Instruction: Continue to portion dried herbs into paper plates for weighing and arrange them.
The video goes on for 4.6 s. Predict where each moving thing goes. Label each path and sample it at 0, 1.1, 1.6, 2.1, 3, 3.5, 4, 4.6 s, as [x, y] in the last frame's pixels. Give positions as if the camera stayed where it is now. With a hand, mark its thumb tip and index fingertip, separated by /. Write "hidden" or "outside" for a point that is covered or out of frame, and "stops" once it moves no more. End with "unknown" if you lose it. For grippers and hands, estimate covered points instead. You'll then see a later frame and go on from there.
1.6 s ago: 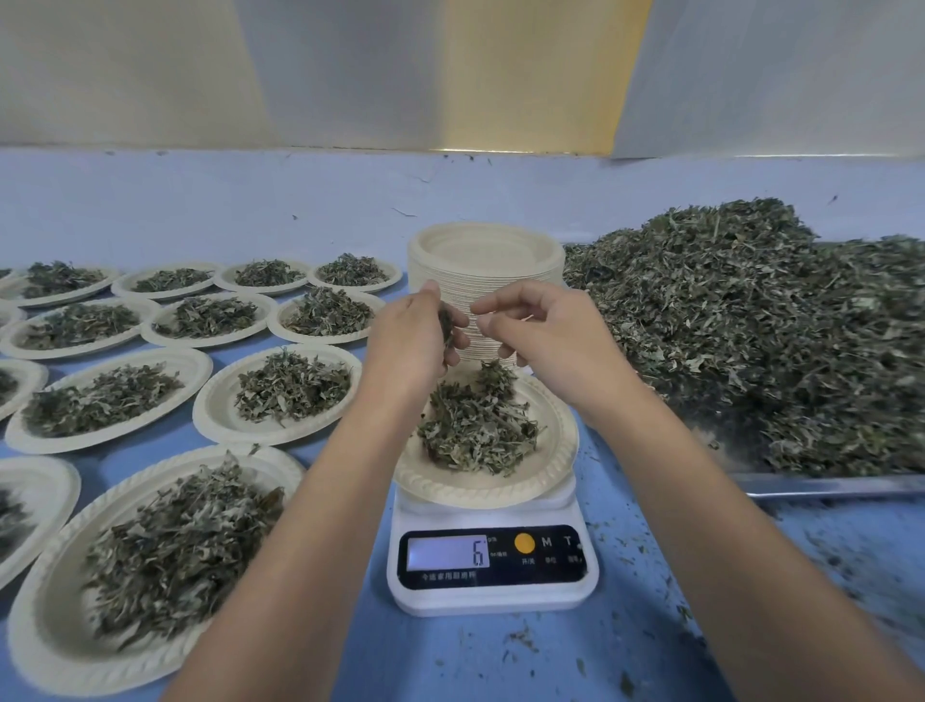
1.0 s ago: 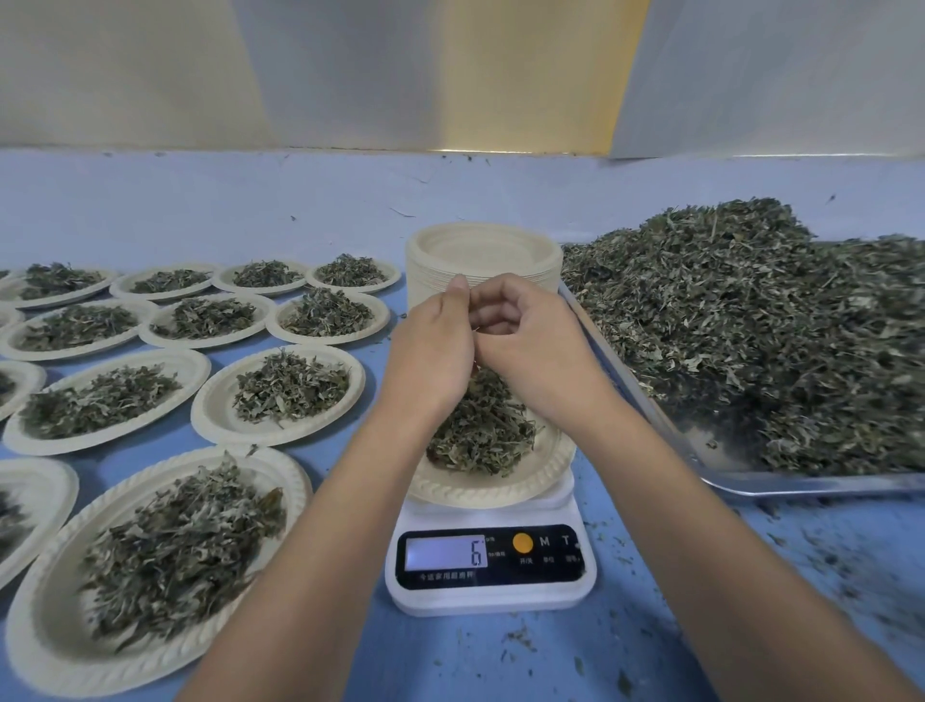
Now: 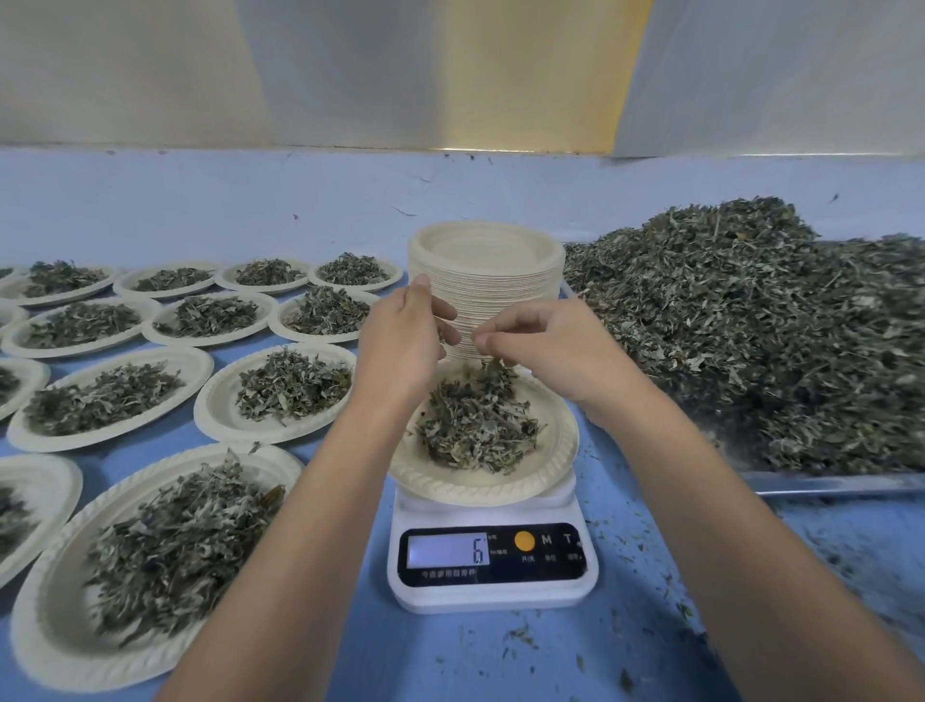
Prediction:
paper plate with dried herbs: [484, 434] [484, 434] [484, 434] [484, 434] [484, 434] [484, 434] [473, 432] [449, 419]
left hand: [417, 277]/[455, 315] [448, 273]/[476, 321] [526, 300]/[540, 290] [650, 281]/[700, 315] [504, 291]/[528, 283] [386, 352]/[412, 331] [399, 367]/[416, 350] [394, 373]/[399, 348]
right hand: [474, 336]/[474, 335] [454, 344]/[448, 324] [566, 294]/[555, 275] [704, 295]/[685, 290] [550, 301]/[526, 288] [539, 342]/[510, 329] [538, 351]/[507, 335] [496, 338]/[465, 335]

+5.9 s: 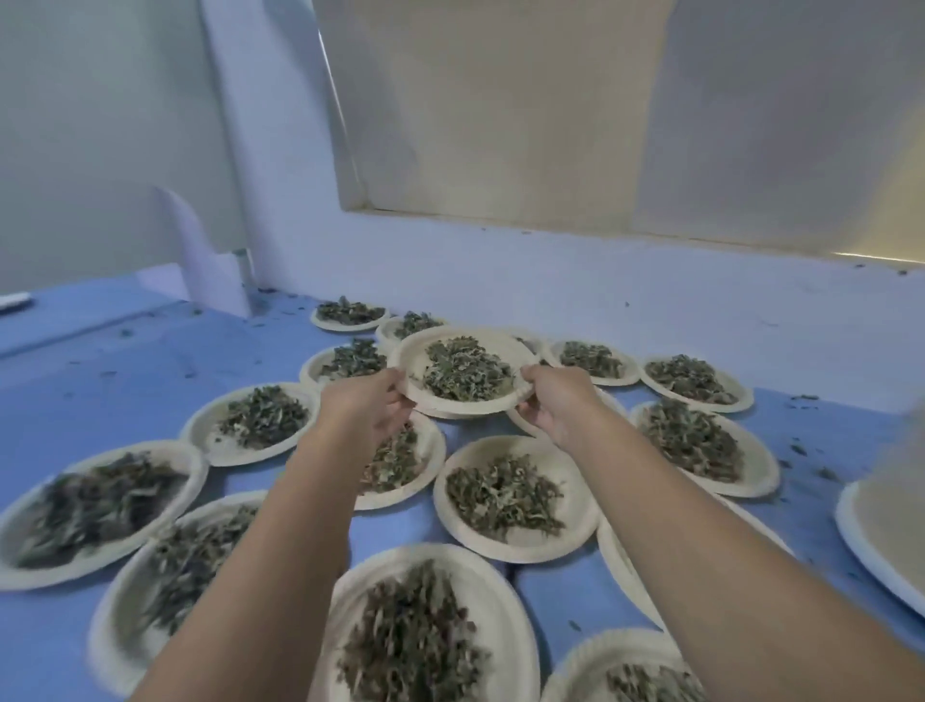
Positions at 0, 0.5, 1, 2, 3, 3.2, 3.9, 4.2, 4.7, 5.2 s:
paper plate with dried herbs: [464, 371] [282, 335] [270, 345] [246, 342] hidden hidden hidden hidden hidden hidden
left hand: [404, 371]/[406, 379] [259, 348]/[254, 355] [250, 348]/[243, 346] [303, 327]/[312, 322] outside outside outside outside outside outside
right hand: [520, 374]/[517, 377] [387, 341]/[379, 352] [371, 356]/[358, 361] [401, 356]/[386, 352] outside outside outside outside outside outside

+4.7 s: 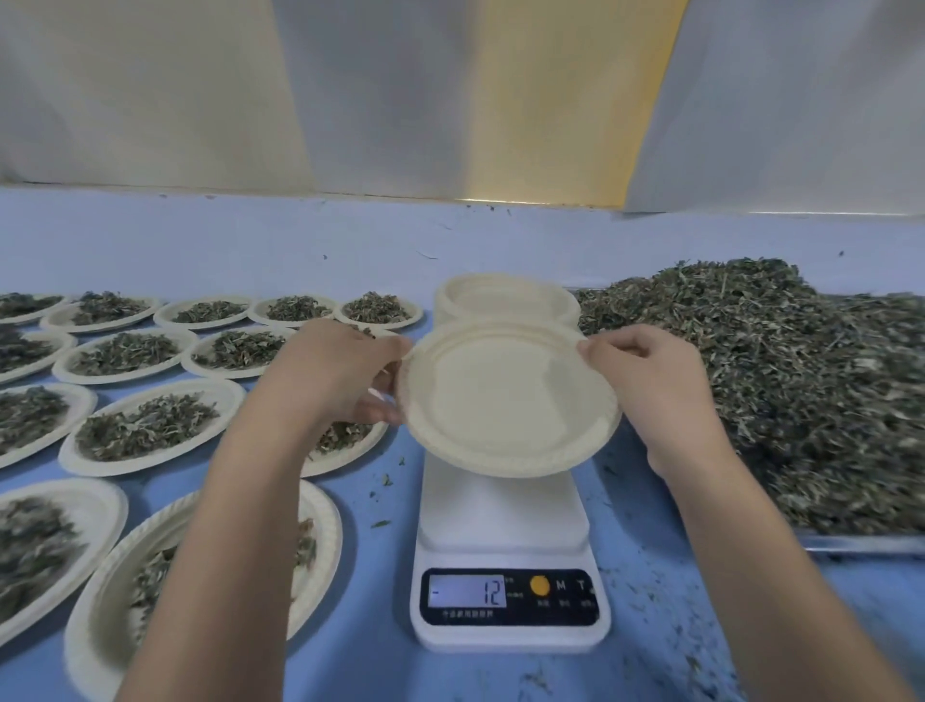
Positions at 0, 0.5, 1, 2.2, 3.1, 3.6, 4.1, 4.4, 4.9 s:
paper plate: [509, 397] [494, 466] [496, 474] stops
handful of dried herbs: hidden hidden hidden hidden hidden hidden hidden [677, 387] [670, 322]
left hand: [407, 343]/[403, 377] [410, 394]/[402, 453] [406, 407]/[390, 458] [674, 340]/[699, 367] [651, 333]/[679, 356] [648, 335]/[675, 358] [645, 336]/[671, 362] [638, 348]/[665, 369] [574, 346]/[597, 359]
right hand: [581, 342]/[582, 344] [578, 397]/[584, 426] [574, 408]/[588, 444] [708, 392]/[729, 354] [695, 371]/[693, 366] [633, 387]/[627, 366] [639, 402]/[643, 401] [683, 362]/[673, 363] [689, 284]/[656, 284]

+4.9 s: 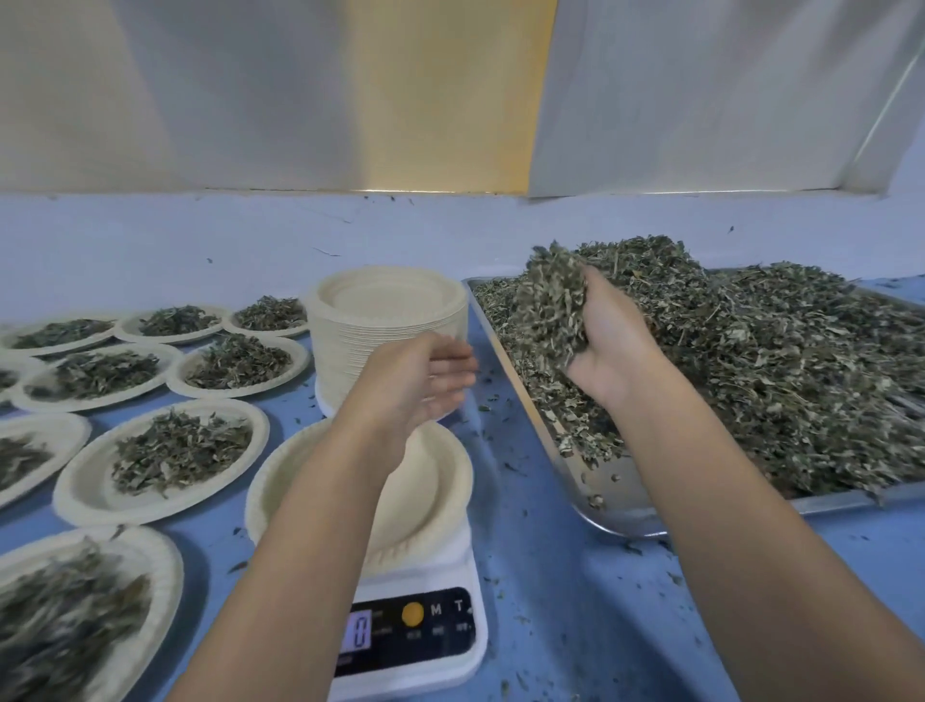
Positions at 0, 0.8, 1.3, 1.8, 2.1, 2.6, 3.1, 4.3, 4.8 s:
handful of dried herbs: [551, 307] [336, 402] [336, 420] [301, 412] [284, 405] [280, 388] [311, 395] [342, 404] [302, 401]
left hand: [450, 341]/[474, 353] [321, 346]/[357, 366] [311, 347]/[332, 374] [252, 345]/[274, 368] [243, 339]/[256, 360] [249, 327]/[247, 345] [271, 329]/[291, 353] [296, 365]/[318, 354] [283, 363]/[302, 354]
right hand: [564, 266]/[534, 268] [310, 387]/[312, 375] [321, 400]/[321, 378] [328, 420]/[338, 402] [369, 361]/[355, 369] [375, 371]/[366, 414] [312, 376]/[311, 367] [371, 391]/[359, 385] [361, 388]/[347, 398]

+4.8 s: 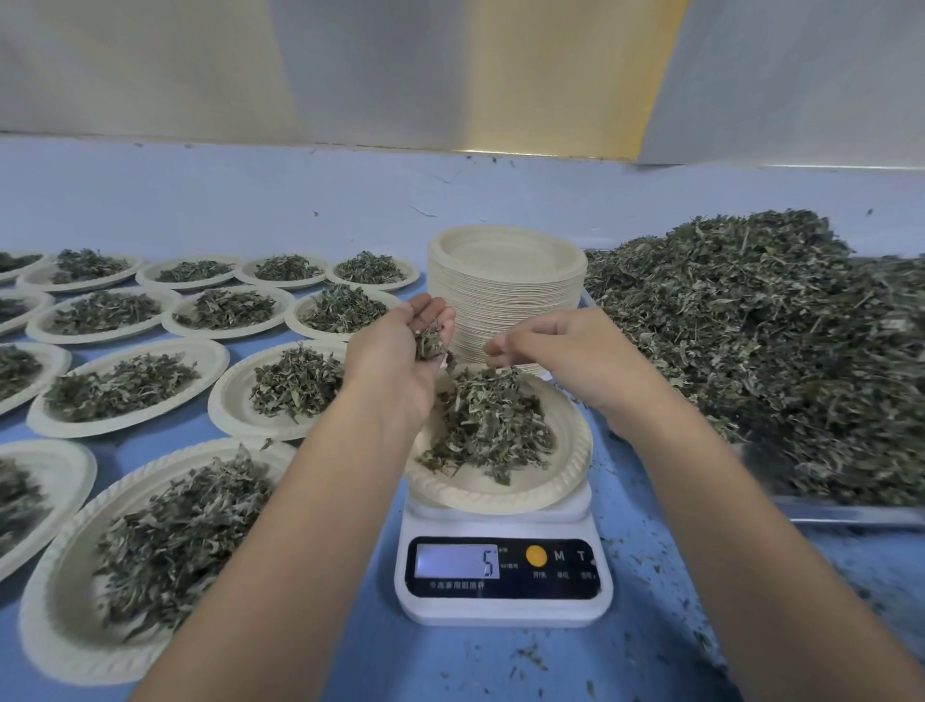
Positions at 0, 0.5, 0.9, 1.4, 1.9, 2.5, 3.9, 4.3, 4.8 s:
handful of dried herbs: [431, 346] [431, 331] [445, 331] [441, 335] [442, 340] [463, 360] [503, 426] stops
left hand: [414, 308]/[434, 300] [414, 288]/[436, 278] [428, 286]/[454, 278] [426, 287]/[450, 281] [426, 291]/[451, 286] [446, 286]/[491, 290] [441, 276]/[480, 275] [540, 267]/[581, 271] [574, 274]/[619, 279]
right hand: [493, 338]/[481, 345] [502, 327]/[492, 313] [460, 335]/[457, 323] [485, 340]/[475, 334] [498, 319]/[488, 321] [465, 354]/[455, 334] [515, 322]/[493, 318] [668, 332]/[649, 332] [676, 407]/[670, 402]

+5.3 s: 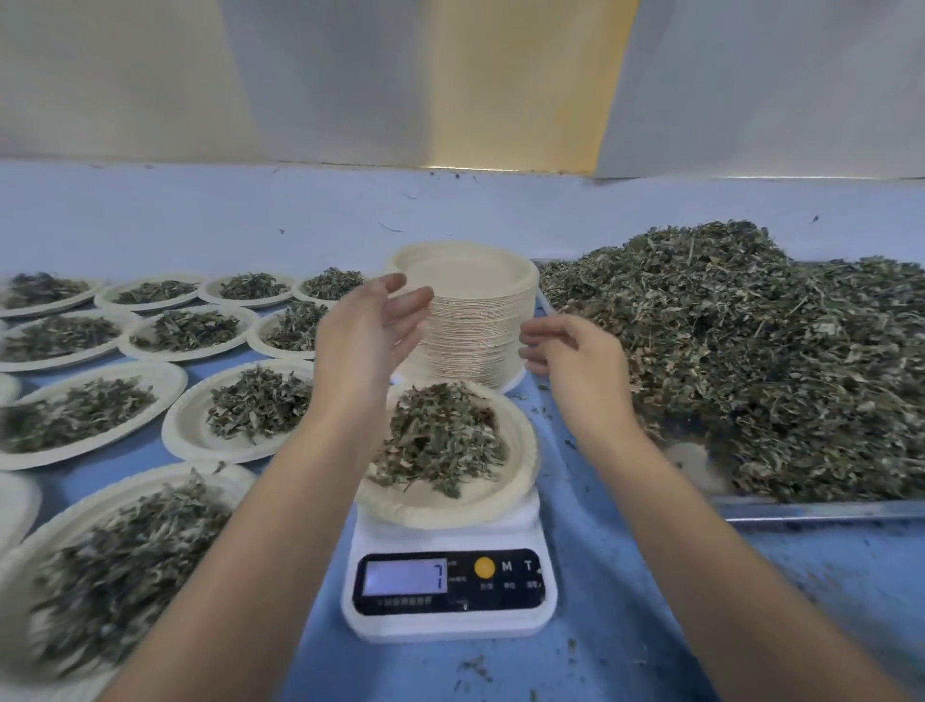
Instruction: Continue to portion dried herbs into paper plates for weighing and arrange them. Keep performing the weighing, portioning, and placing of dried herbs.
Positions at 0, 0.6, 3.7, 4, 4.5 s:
paper plate: [441, 452] [440, 452] outside outside outside
handful of dried herbs: [438, 436] [430, 438] outside outside hidden
left hand: [381, 288]/[407, 275] [336, 374]/[357, 362] outside outside [132, 275]/[144, 258]
right hand: [547, 344]/[521, 328] [510, 383]/[484, 364] outside outside [181, 280]/[143, 265]

